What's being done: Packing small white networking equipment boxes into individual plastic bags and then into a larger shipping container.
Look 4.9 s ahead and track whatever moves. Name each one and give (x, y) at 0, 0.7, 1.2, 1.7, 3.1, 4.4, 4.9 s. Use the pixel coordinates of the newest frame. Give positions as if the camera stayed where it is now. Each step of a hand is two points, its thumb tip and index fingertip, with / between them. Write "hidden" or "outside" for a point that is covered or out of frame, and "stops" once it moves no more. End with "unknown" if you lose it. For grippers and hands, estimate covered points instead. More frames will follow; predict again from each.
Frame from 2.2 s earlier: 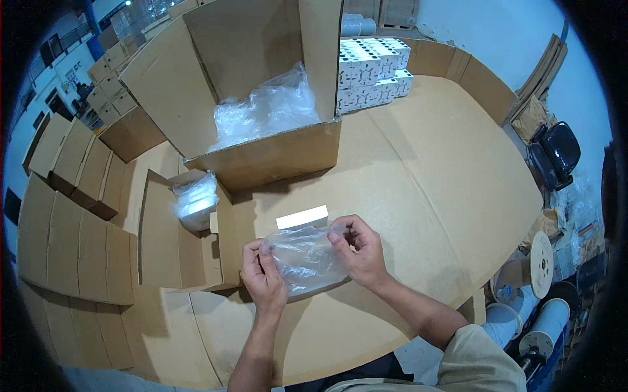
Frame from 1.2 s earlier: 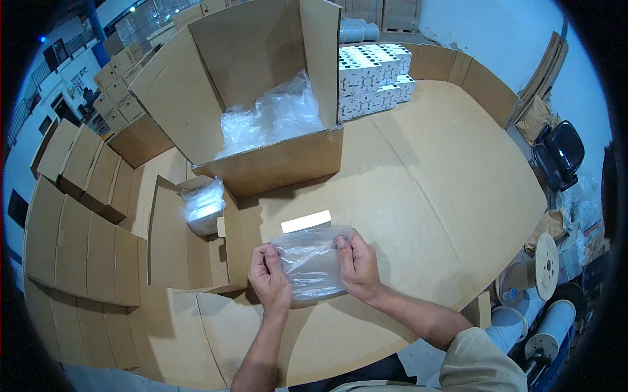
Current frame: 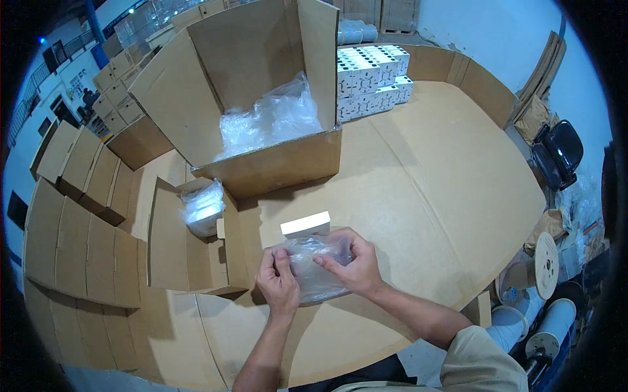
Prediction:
left hand: (279, 249)/(288, 255) (309, 257)/(284, 246) (319, 265)/(290, 249) (326, 270)/(298, 251) (323, 269)/(300, 250) (329, 274)/(303, 248) (325, 276)/(302, 255)
right hand: (323, 248)/(328, 243) (328, 242)/(332, 241) (356, 218)/(358, 211) (333, 252)/(330, 236) (332, 258)/(329, 247) (325, 272)/(323, 263) (356, 229)/(355, 226)

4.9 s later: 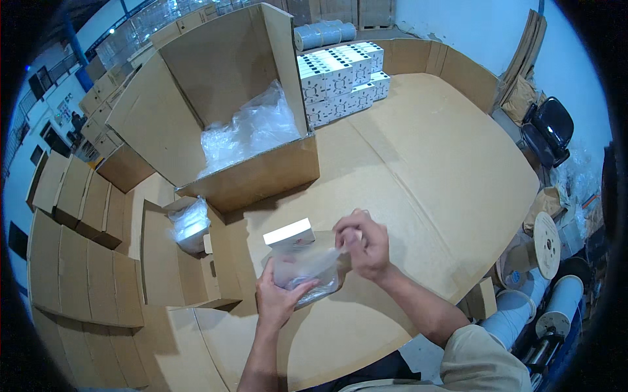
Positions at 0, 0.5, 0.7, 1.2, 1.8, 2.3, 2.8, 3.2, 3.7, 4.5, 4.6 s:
clear plastic bag: (308, 272) (295, 266) (295, 266) (304, 265) (309, 269) (304, 272) (303, 273) (304, 275) (305, 276) (310, 280) (308, 281)
small white equipment box: (289, 235) (289, 237) (293, 235) (319, 196) (305, 207) (301, 216) (303, 227) (304, 232) (295, 239) (300, 245) (298, 249)
left hand: (315, 281)/(291, 263) (307, 275)/(282, 256) (304, 273)/(281, 256) (315, 278)/(294, 255) (317, 280)/(295, 253) (314, 278)/(292, 252) (311, 275)/(291, 255) (313, 275)/(292, 255) (312, 275)/(290, 252) (273, 256)/(285, 251) (271, 255)/(283, 251)
right hand: (338, 234)/(338, 231) (320, 242)/(303, 220) (323, 234)/(307, 217) (342, 205)/(351, 191) (334, 216)/(339, 205) (329, 223)/(337, 211) (331, 227)/(338, 213) (331, 229)/(338, 215) (321, 231)/(325, 219) (320, 234)/(321, 222) (318, 237)/(319, 224)

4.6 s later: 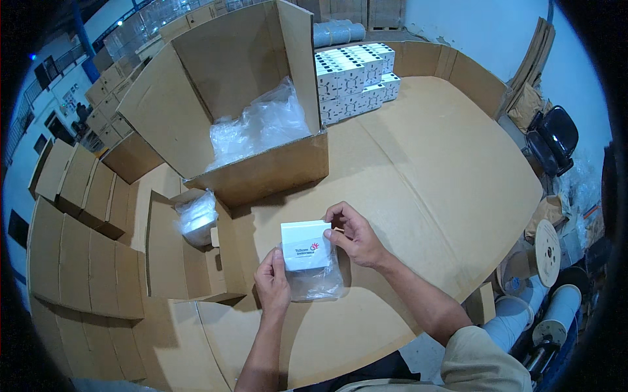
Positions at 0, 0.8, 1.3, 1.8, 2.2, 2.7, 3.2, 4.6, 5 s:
clear plastic bag: (313, 277) (302, 271) (304, 255) (302, 248) (299, 243) (301, 240) (301, 243) stops
small white equipment box: (305, 245) (292, 248) (303, 251) (305, 252) (302, 246) (301, 243) (302, 244) (306, 249) (307, 250)
left hand: (277, 250)/(289, 247) (263, 247)/(265, 243) (270, 248)/(270, 247) (272, 250)/(270, 248) (269, 248)/(266, 247) (283, 250)/(265, 237) (294, 253)/(288, 242) (280, 243)/(272, 241) (284, 246)/(274, 241)
right hand: (325, 234)/(327, 221) (309, 254)/(311, 231) (319, 234)/(320, 225) (327, 225)/(323, 222) (326, 229)/(324, 216) (319, 249)/(315, 218) (318, 246)/(312, 229) (331, 243)/(324, 227) (324, 251)/(315, 236)

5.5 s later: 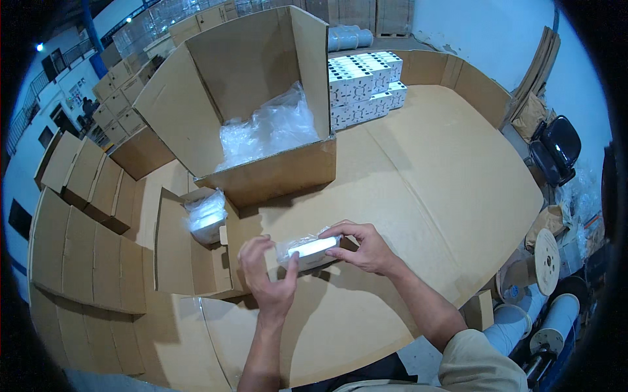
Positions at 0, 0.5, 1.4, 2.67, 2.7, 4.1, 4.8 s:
clear plastic bag: (308, 251) (310, 251) (309, 253) (201, 221) (201, 221) (208, 229) (206, 231)
small white equipment box: (313, 252) (315, 252) (312, 253) (206, 222) (206, 222) (209, 235) (208, 236)
left hand: (291, 253)/(270, 243) (306, 262)/(303, 249) (309, 259)/(290, 236) (274, 353)/(263, 341) (274, 353)/(264, 341) (274, 351)/(266, 340) (330, 265)/(328, 246)
right hand: (329, 253)/(321, 237) (329, 254)/(322, 238) (332, 251)/(324, 236) (236, 216)/(231, 201) (237, 215)/(231, 201) (231, 242)/(222, 216) (360, 212)/(357, 194)

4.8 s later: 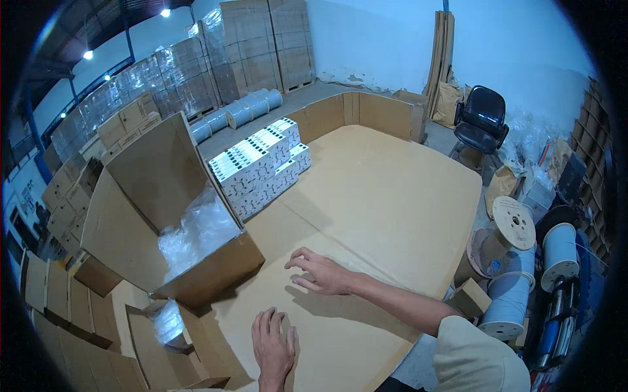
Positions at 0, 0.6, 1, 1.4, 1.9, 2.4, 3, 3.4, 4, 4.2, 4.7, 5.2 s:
small white equipment box: hidden hidden (262, 167) (260, 169) (266, 177) (290, 232) (251, 317) (246, 310) (252, 317) (251, 317) (244, 321) (244, 321)
left hand: (291, 333)/(281, 319) (290, 327)/(283, 316) (292, 328)/(285, 317) (292, 329)/(285, 317) (293, 328)/(285, 316) (286, 340)/(277, 325) (237, 324)/(240, 321) (245, 327)/(231, 315) (247, 332)/(238, 321) (249, 332)/(234, 318) (209, 317)/(202, 299) (162, 214)/(164, 210)
right hand: (297, 281)/(289, 267) (291, 199)/(281, 172) (274, 176)/(264, 152) (271, 170)/(266, 156) (276, 175)/(271, 165) (304, 232)/(297, 222) (270, 319)/(259, 311) (271, 312)/(269, 299) (275, 315)/(267, 298) (275, 316)/(267, 297) (289, 311)/(272, 292) (295, 317)/(278, 301)

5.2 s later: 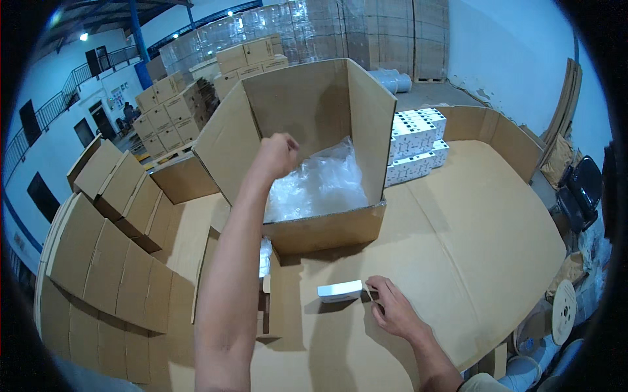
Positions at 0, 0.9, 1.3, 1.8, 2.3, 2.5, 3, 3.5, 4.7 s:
clear plastic bag: hidden hidden (293, 172) (297, 139) (333, 251) (339, 305) (335, 326) (347, 338) (354, 311)
left hand: (293, 150)/(295, 147) (282, 186)/(286, 178) (280, 178)/(282, 173) (294, 137)/(286, 138) (326, 253)/(315, 256) (332, 302)/(324, 305) (309, 307)/(313, 311) (339, 318)/(335, 312) (349, 325)/(340, 312)
right hand: (377, 305)/(372, 283) (375, 313)/(372, 290) (375, 312)/(371, 290) (376, 308)/(374, 288) (355, 310)/(357, 279) (339, 317)/(343, 299) (356, 329)/(357, 329) (353, 327)/(352, 325) (368, 310)/(364, 302)

